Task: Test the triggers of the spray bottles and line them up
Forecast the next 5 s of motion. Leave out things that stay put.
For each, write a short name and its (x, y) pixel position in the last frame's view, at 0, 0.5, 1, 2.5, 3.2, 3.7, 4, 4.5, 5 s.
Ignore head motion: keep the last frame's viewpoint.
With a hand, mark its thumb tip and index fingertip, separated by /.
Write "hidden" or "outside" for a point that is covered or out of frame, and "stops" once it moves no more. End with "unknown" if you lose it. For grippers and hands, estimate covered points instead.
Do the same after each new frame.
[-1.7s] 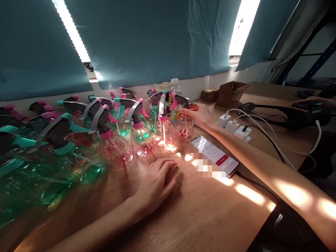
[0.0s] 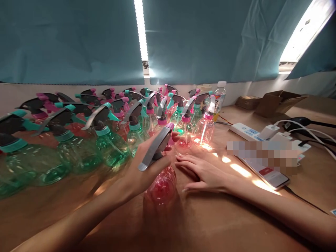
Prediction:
pink spray bottle with grey trigger head: (161, 174) (167, 168) (166, 170) (166, 169) (164, 169) (165, 168) stops
left hand: (171, 156)/(174, 152) (179, 153)/(179, 148) (171, 159)/(176, 155) (176, 159)/(181, 137) (173, 161)/(178, 154) unknown

